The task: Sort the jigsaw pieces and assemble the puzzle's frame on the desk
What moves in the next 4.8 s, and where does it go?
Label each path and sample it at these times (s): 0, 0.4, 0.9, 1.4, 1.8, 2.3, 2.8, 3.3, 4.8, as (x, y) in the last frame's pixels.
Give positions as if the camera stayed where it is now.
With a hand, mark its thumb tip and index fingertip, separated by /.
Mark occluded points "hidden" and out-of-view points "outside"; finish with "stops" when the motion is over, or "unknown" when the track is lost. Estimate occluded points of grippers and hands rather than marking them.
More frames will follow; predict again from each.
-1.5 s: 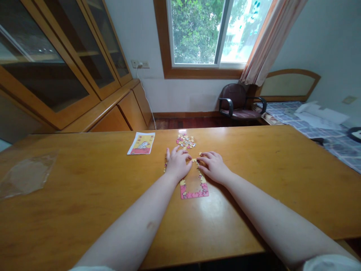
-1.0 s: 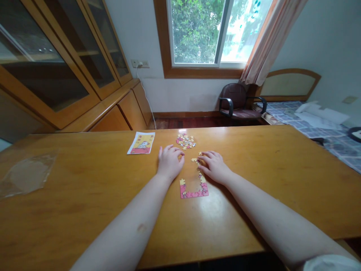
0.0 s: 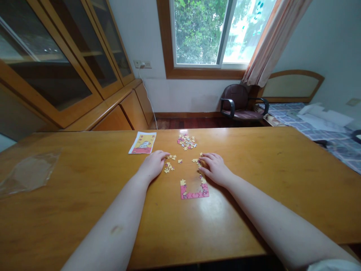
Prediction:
yellow corner jigsaw piece: (170, 157) (168, 158) (167, 157) (167, 160) (167, 160) (166, 164) (168, 167) (177, 158) (179, 162)
left hand: (163, 159)/(170, 156) (166, 160)/(169, 157) (166, 158)/(166, 155) (166, 161)/(166, 159) (166, 159)/(166, 158) (165, 167)/(163, 168) (165, 169)/(164, 168) (175, 160)/(172, 160) (175, 163)/(178, 162)

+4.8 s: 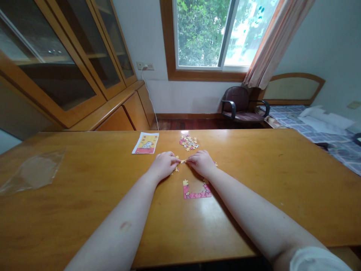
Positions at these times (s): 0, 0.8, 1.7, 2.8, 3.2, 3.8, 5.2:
yellow edge jigsaw piece: hidden hidden (203, 153) (206, 156) (204, 157) (200, 154) (189, 161)
right hand: (187, 162)/(187, 162) (188, 163)/(187, 164) (206, 153)/(204, 152) (206, 156)/(207, 155) (206, 158)/(206, 158) (202, 155)/(203, 154) (190, 164)/(191, 162)

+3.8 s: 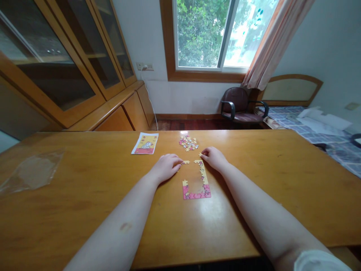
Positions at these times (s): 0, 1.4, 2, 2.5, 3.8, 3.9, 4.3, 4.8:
yellow edge jigsaw piece: (200, 154) (189, 161) (189, 163) (192, 163) stops
right hand: (202, 156)/(203, 155) (190, 164)/(191, 163) (187, 164)/(190, 162) (196, 164)/(196, 161) (195, 164)/(196, 162) (195, 164)/(196, 162) (195, 164)/(196, 162) (196, 160)/(197, 159)

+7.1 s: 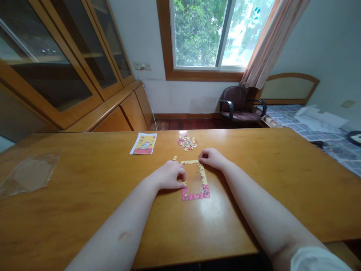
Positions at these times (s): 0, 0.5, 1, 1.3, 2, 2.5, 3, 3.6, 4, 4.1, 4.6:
small yellow jigsaw piece: hidden (166, 173) (166, 173) (166, 173) (165, 173) (167, 174) (169, 174) (173, 169) (174, 169) (174, 169) hidden
left hand: (185, 187)/(183, 183) (174, 160)/(173, 162) (165, 159)/(165, 160) (163, 169)/(163, 167) (164, 175)/(167, 171) (164, 174)/(164, 172) (166, 175)/(166, 172) (173, 172)/(173, 167) (173, 171)/(173, 167) (173, 171)/(173, 167) (179, 168)/(179, 168)
right hand: (200, 160)/(201, 161) (212, 148)/(211, 151) (216, 164)/(210, 163) (213, 163)/(211, 164) (210, 160)/(211, 162) (215, 163)/(214, 163) (215, 163)/(215, 163) (214, 165)/(215, 164) (213, 165)/(213, 164) (213, 165)/(213, 164) (214, 167)/(214, 167)

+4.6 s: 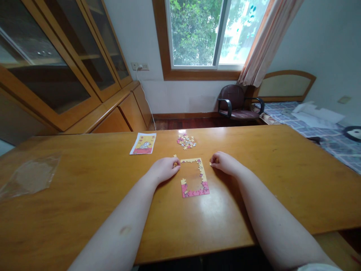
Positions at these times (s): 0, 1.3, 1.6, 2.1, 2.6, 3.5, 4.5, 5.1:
yellow patterned jigsaw piece: (210, 163) (193, 171) (187, 165) (183, 164) stops
left hand: (179, 166)/(179, 167) (190, 173)/(192, 170) (186, 168)/(186, 164) (182, 165)/(180, 164) stops
right hand: (212, 165)/(213, 165) (194, 173)/(197, 167) (197, 163)/(199, 160) (203, 157)/(203, 158) (203, 157)/(203, 158) (203, 158)/(203, 158) (205, 160)/(202, 158) (205, 161)/(201, 158)

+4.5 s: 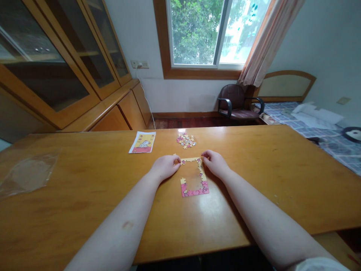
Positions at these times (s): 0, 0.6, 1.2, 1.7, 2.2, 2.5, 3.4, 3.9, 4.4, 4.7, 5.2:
small yellow jigsaw piece: hidden hidden (166, 169) (174, 166) (171, 159) (167, 169) (167, 169) (169, 167) (169, 167) stops
left hand: (180, 164)/(180, 164) (180, 164)/(180, 162) (167, 158)/(168, 157) (173, 166)/(176, 165) (171, 162)/(171, 163) (166, 168)/(166, 166) (164, 172)/(165, 167) (167, 170)/(165, 168) (168, 169)/(166, 167) stops

